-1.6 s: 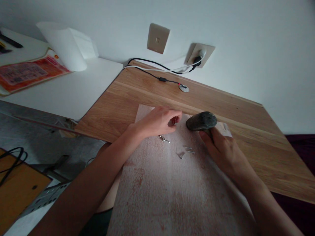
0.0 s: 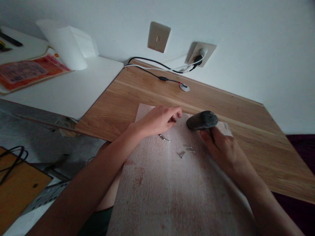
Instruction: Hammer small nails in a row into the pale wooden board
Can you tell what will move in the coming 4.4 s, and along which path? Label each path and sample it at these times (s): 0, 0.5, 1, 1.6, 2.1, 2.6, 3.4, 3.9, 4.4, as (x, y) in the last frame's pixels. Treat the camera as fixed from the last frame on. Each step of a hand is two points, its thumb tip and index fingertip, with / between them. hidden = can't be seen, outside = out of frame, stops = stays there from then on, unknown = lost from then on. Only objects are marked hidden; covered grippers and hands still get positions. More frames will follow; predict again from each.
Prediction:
black rubber mallet: (203, 122) (203, 122) (203, 122) (203, 122) (201, 122) (195, 119) stops
left hand: (172, 122)/(179, 120) (173, 124)/(178, 122) (177, 125)/(174, 123) stops
right hand: (202, 132)/(202, 135) (202, 132)/(202, 136) (202, 133)/(202, 136) (201, 133)/(202, 136) (200, 132)/(202, 137) (195, 131)/(197, 135) (195, 131)/(195, 135) (195, 131)/(198, 136) (196, 130)/(199, 138)

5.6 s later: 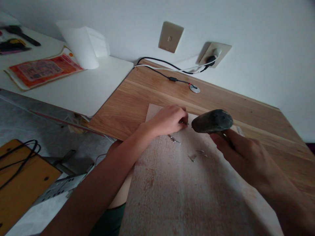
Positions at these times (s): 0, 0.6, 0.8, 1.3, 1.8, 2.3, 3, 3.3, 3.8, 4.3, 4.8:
black rubber mallet: (213, 123) (226, 131) stops
small silver nail: (177, 142) (177, 142) (177, 142) (177, 142) (178, 142) (178, 143) (182, 145) (205, 115) (199, 124) (193, 119) (194, 120)
left hand: (182, 123)/(184, 126) (191, 131)/(192, 119) (187, 133)/(183, 134) (176, 140)/(177, 148) (175, 142)/(182, 149) (169, 143)/(172, 149) (174, 144)/(176, 149) (198, 121)/(204, 124) (196, 126)/(199, 128) (187, 124)/(193, 126) (188, 125)/(193, 125)
right hand: (213, 136)/(218, 143) (225, 142)/(222, 145) (225, 143)/(222, 144) (225, 142)/(221, 144) (225, 142)/(222, 145) (225, 142)/(222, 144) (226, 142)/(223, 145) (225, 142)/(222, 145) (224, 142)/(223, 147) (225, 142)/(224, 146) (225, 143)/(222, 145)

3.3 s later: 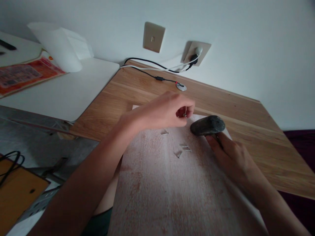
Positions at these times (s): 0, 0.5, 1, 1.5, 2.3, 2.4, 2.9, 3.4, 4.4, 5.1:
small silver nail: (186, 113) (183, 122) (178, 117) stops
left hand: (180, 119)/(185, 122) (180, 124)/(183, 126) (173, 123)/(178, 124) stops

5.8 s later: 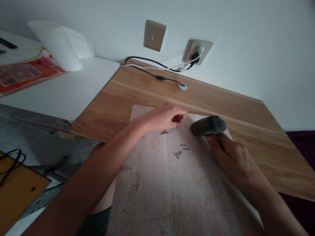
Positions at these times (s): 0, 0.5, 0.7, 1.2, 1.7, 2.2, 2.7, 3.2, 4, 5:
left hand: (174, 123)/(177, 125) (175, 122)/(178, 126) (175, 122)/(177, 126) (174, 122)/(178, 126) (175, 123)/(177, 126) (174, 122)/(178, 126) (174, 123)/(178, 126) (174, 122)/(178, 126) (175, 123)/(178, 127) (174, 122)/(185, 120)

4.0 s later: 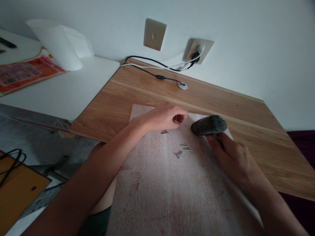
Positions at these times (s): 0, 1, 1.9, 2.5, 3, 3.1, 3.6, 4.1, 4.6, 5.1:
black rubber mallet: (210, 127) (207, 125) (201, 125) (204, 120) (203, 126) (203, 126) (203, 126) (204, 125) (196, 118) (202, 122)
left hand: (175, 123)/(178, 126) (174, 122)/(186, 119) (174, 121)/(187, 117) (178, 123)/(190, 114) (180, 125)/(176, 124) (179, 124)/(177, 124) (179, 123)/(178, 126) (177, 127)/(178, 126) (178, 127)/(179, 123) (176, 123)/(176, 126)
right hand: (210, 138)/(209, 141) (207, 138)/(205, 141) (200, 135)/(202, 141) (202, 132)/(200, 131) (201, 137)/(201, 141) (201, 137)/(201, 141) (201, 138)/(201, 140) (202, 136)/(203, 141) (196, 129)/(197, 134) (201, 135)/(202, 138)

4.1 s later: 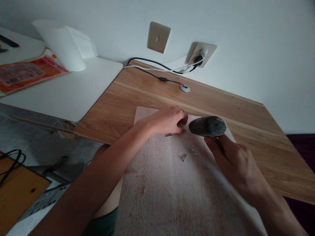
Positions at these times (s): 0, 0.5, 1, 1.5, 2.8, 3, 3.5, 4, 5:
black rubber mallet: (208, 128) (201, 121) (207, 125) (206, 122) (205, 123) (205, 122) (204, 123) (218, 131) (219, 130)
left hand: (181, 130)/(181, 128) (181, 129)/(182, 125) (180, 125)/(180, 128) (179, 124)/(180, 129) (178, 124)/(178, 130) (179, 125)/(179, 127) (179, 127)/(179, 127) (184, 129)/(181, 124) (175, 136)/(177, 142)
right hand: (206, 139)/(207, 144) (202, 133)/(201, 137) (206, 138)/(206, 141) (205, 136)/(206, 139) (205, 136)/(204, 139) (204, 134)/(206, 140) (203, 136)/(205, 143) (217, 141)/(215, 146) (220, 140)/(215, 143)

